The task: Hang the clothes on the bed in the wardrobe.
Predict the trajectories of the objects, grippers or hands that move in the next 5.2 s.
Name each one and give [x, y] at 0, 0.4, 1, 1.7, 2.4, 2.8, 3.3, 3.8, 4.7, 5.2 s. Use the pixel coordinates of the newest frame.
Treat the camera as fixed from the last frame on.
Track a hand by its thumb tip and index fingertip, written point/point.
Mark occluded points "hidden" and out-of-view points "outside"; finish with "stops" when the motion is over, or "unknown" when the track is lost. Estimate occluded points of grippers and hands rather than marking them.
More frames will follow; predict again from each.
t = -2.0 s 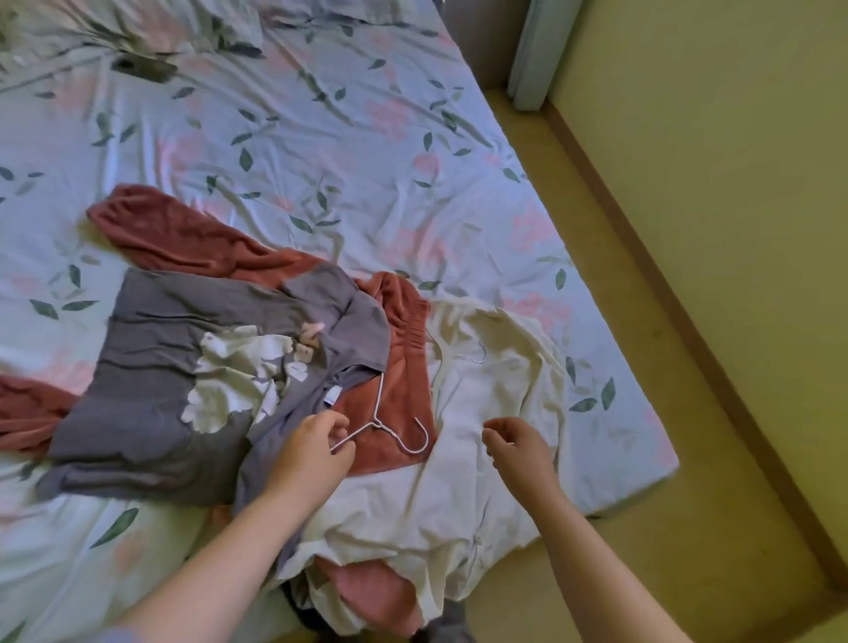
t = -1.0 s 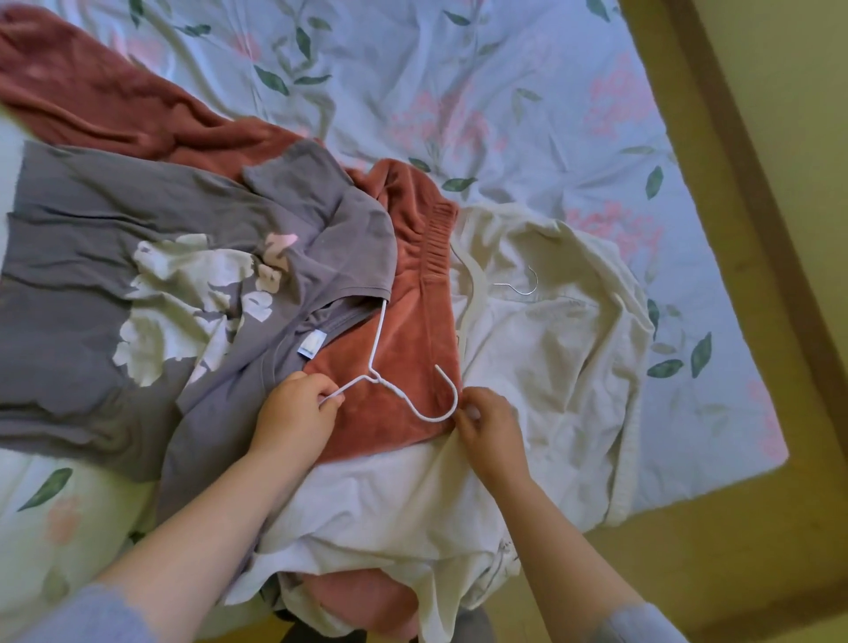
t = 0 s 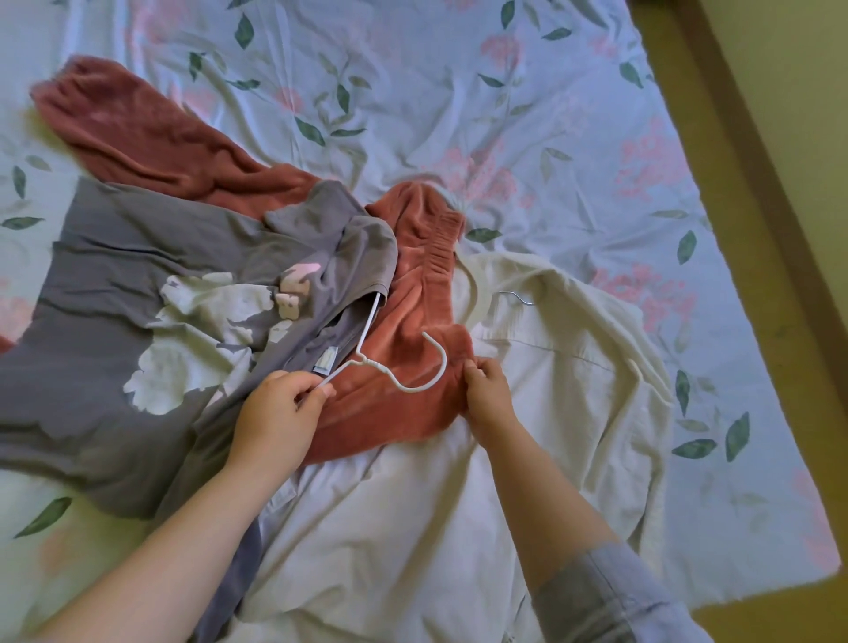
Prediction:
gray printed T-shirt on a wire hanger: [192, 345] [154, 346] hidden hidden hidden hidden hidden hidden hidden hidden
rust-red fleece pants on a plastic hanger: [404, 325] [381, 346] hidden hidden hidden hidden hidden hidden hidden hidden
left hand: [323, 385]/[330, 393] [287, 359]/[302, 371] unknown
right hand: [466, 368]/[460, 368] [444, 302]/[433, 324] unknown

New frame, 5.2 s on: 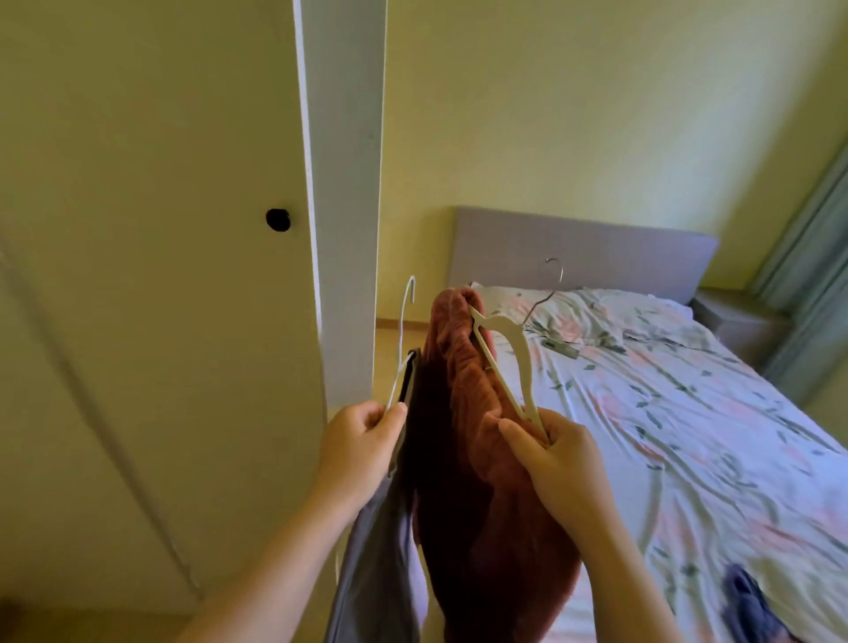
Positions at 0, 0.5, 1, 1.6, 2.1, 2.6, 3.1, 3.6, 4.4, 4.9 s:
gray printed T-shirt on a wire hanger: [379, 550] [423, 423] [412, 353] [366, 296] [338, 267] [291, 252] [256, 239] [228, 227] [184, 221] [186, 234]
rust-red fleece pants on a plastic hanger: [484, 491] [501, 400] [464, 330] [402, 274] [363, 250] [314, 234] [275, 220] [244, 206] [222, 209] [215, 205]
left hand: [399, 399]/[377, 440] [437, 325]/[447, 339] [404, 274]/[408, 288] [350, 234]/[351, 246] [314, 218]/[322, 222] [267, 205]/[273, 210] [224, 192]/[234, 204] [183, 181]/[193, 190] [112, 156]/[122, 166] [125, 179]/[130, 189]
right hand: [501, 419]/[506, 433] [526, 326]/[515, 341] [478, 271]/[470, 278] [404, 225]/[400, 232] [362, 206]/[357, 211] [309, 194]/[309, 201] [263, 181]/[262, 188] [227, 169]/[226, 174] [205, 172]/[202, 178] [196, 166]/[191, 173]

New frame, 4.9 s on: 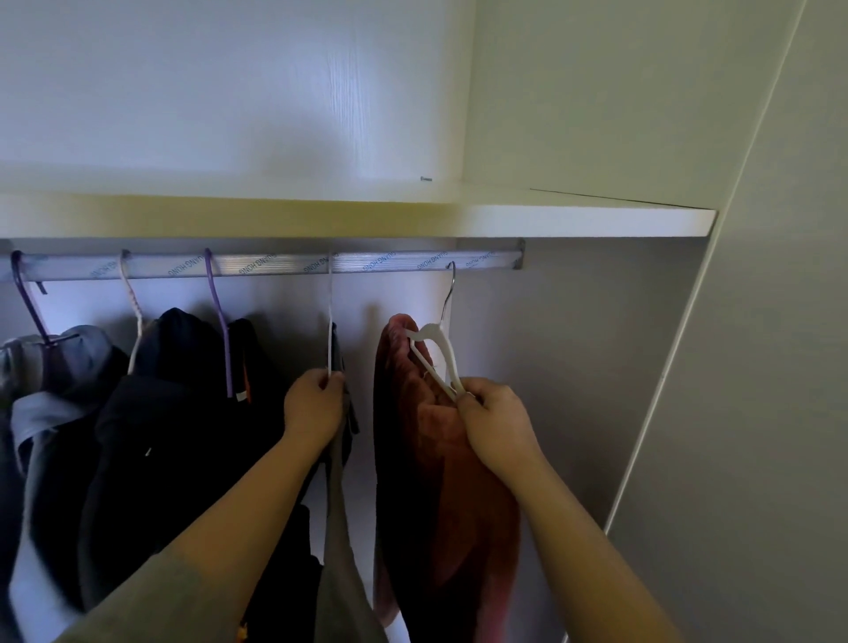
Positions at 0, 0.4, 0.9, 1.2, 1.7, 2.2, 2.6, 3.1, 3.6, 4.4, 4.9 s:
gray printed T-shirt on a wire hanger: [339, 517] [340, 522] [343, 522] [362, 524] [362, 524] [362, 524] [362, 524] hidden hidden hidden hidden
rust-red fleece pants on a plastic hanger: [444, 491] [421, 466] [417, 471] [412, 473] [412, 473] [412, 473] [412, 473] hidden hidden hidden hidden
left hand: [336, 370]/[342, 386] [324, 375]/[340, 379] [333, 372]/[338, 386] [358, 396]/[344, 379] [416, 423]/[401, 393] [537, 484]/[538, 445] outside unknown
right hand: [465, 390]/[442, 400] [438, 351]/[423, 362] [426, 354]/[422, 363] [437, 370]/[458, 351] [500, 423]/[500, 401] [619, 518]/[619, 488] outside unknown

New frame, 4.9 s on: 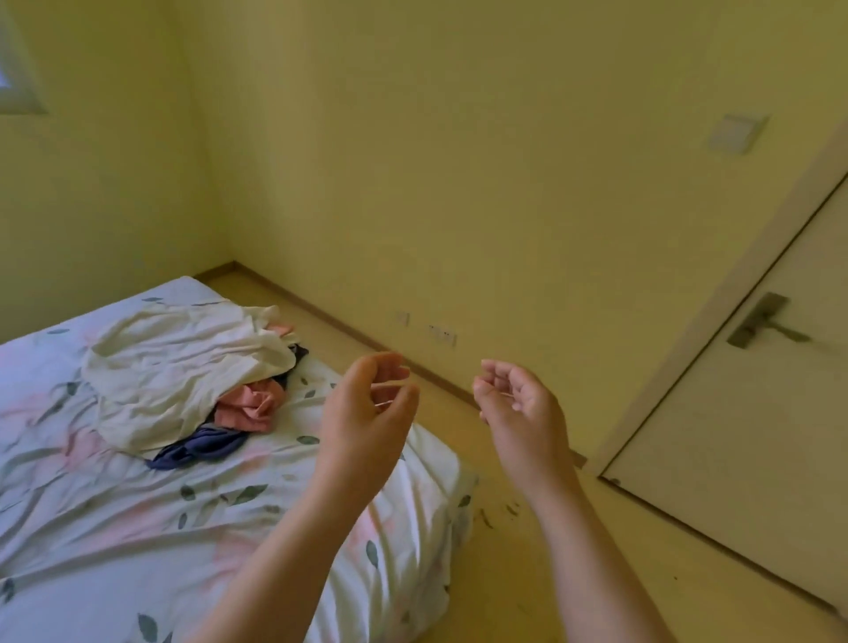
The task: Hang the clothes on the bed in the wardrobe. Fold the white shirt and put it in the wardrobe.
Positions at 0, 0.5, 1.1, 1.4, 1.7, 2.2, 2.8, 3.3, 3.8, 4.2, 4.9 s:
left hand: [412, 382]/[408, 359] [458, 292]/[457, 275] [574, 243]/[571, 231] [577, 226]/[574, 215] [553, 204]/[549, 196] [490, 190]/[483, 184] [421, 189]/[416, 185] [350, 180]/[344, 176] [298, 166]/[292, 160] [241, 165]/[233, 161] [173, 184]/[165, 180]
right hand: [482, 377]/[480, 359] [505, 296]/[504, 288] [601, 247]/[598, 240] [603, 229]/[601, 224] [575, 208]/[575, 201] [507, 186]/[504, 183] [431, 178]/[430, 175] [361, 171]/[360, 167] [302, 156]/[299, 155] [249, 158]/[244, 157] [170, 176]/[164, 178]

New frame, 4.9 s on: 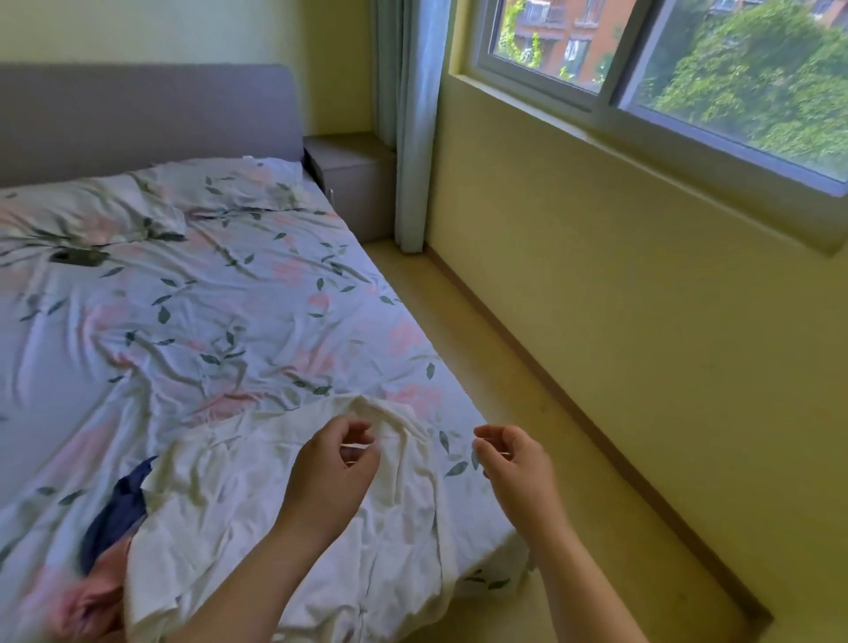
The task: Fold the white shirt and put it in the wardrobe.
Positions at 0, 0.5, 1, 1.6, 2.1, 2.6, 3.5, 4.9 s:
white shirt: [278, 510] [278, 510] [278, 510] [278, 510] [308, 493] [308, 497] [298, 498] [377, 423]
left hand: [375, 442]/[376, 425] [343, 453]/[341, 438] [355, 436]/[354, 430] [352, 438]/[352, 435] [355, 431]/[357, 428] [369, 419]/[373, 434] [328, 403]/[321, 418] [369, 361]/[368, 334]
right hand: [479, 438]/[475, 428] [461, 443]/[459, 440] [450, 415]/[450, 421] [420, 427]/[426, 426] [413, 422]/[406, 419] [403, 440]/[389, 431] [376, 403]/[365, 397] [403, 249]/[438, 252]

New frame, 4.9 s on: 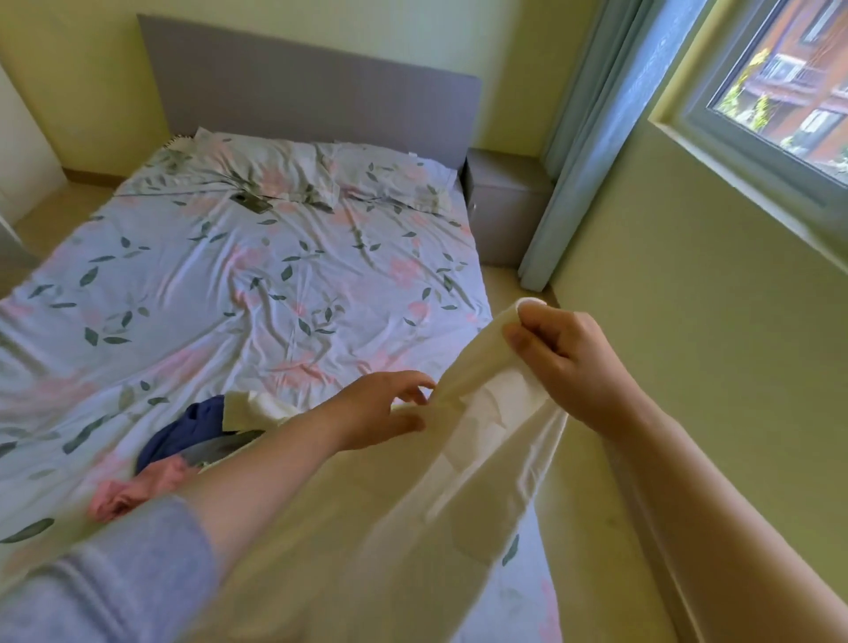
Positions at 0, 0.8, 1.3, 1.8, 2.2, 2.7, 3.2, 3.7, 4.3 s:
white shirt: [398, 510] [472, 491] [472, 517] outside hidden outside [422, 512] [363, 517] [335, 525]
left hand: [424, 423]/[436, 390] [461, 405]/[440, 405] [335, 406]/[319, 425] [147, 460]/[115, 479] unknown
right hand: [509, 325]/[550, 350] [619, 315]/[634, 351] [681, 308]/[666, 339] [806, 442]/[751, 453] outside [628, 559]/[683, 524] [510, 414]/[541, 377] [382, 459]/[398, 425] [294, 455]/[291, 448]

